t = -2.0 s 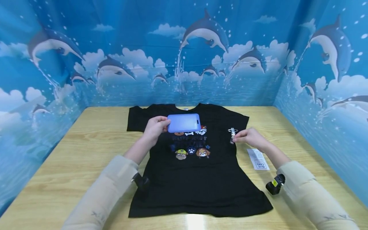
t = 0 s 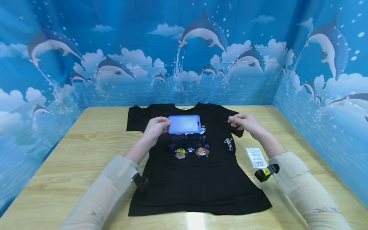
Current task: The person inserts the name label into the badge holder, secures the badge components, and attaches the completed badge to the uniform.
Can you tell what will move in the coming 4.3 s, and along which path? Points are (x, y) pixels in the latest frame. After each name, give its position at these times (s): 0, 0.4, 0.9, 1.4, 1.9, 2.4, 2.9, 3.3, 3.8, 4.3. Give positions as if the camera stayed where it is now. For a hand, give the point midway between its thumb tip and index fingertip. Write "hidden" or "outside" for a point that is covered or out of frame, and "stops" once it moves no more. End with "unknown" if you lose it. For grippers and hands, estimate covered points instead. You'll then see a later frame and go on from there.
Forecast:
right hand: (229, 120) (215, 117) (200, 123) (195, 127) (195, 127) (194, 127) (195, 126) stops

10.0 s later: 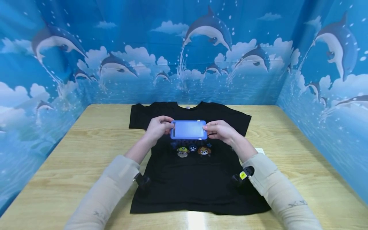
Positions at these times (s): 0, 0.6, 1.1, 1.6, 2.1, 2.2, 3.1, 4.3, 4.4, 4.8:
blue badge holder frame with clear window: (187, 130) (187, 130) (187, 130) (187, 130) (187, 130) (187, 130) (186, 131) (177, 129) stops
blue badge holder back cover: (191, 130) (191, 130) (191, 130) (192, 130) (193, 130) (193, 130) (194, 131) (202, 129) stops
left hand: (173, 123) (173, 124) (173, 124) (172, 123) (173, 124) (173, 124) (172, 124) (164, 122) stops
right hand: (203, 128) (203, 129) (203, 129) (204, 129) (205, 129) (205, 129) (206, 130) (214, 129) (214, 128) (218, 128)

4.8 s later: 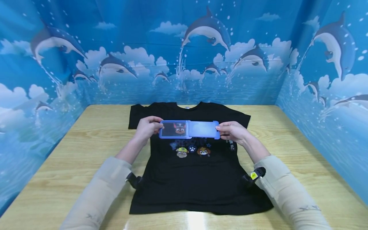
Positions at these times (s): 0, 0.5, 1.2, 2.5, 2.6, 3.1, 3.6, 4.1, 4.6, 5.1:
blue badge holder back cover: (204, 130) (210, 129) (222, 128) (229, 129) stops
right hand: (217, 128) (222, 129) (233, 128) (241, 130) (241, 130) (245, 127) (249, 125) (255, 129) (258, 138) (258, 148)

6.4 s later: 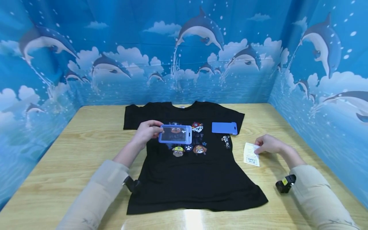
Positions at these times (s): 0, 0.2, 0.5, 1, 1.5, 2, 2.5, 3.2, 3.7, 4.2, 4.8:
white printed name label: (252, 155) (250, 154) (247, 150) (251, 143) (249, 138) (238, 135) (224, 131) (207, 130) (197, 131) (189, 134) (183, 135)
right hand: (256, 151) (254, 149) (252, 146) (250, 135) (246, 127) (233, 124) (217, 121) (200, 121) (190, 123) (181, 126) (174, 127)

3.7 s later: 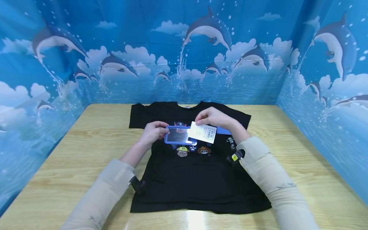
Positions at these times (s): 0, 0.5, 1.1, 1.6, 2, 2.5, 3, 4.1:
white printed name label: (202, 132) (194, 135) (188, 136) (185, 137) (184, 137) (182, 135) stops
right hand: (195, 123) (186, 126) (179, 127) (176, 128) (177, 126) (190, 125) (194, 130) (192, 132)

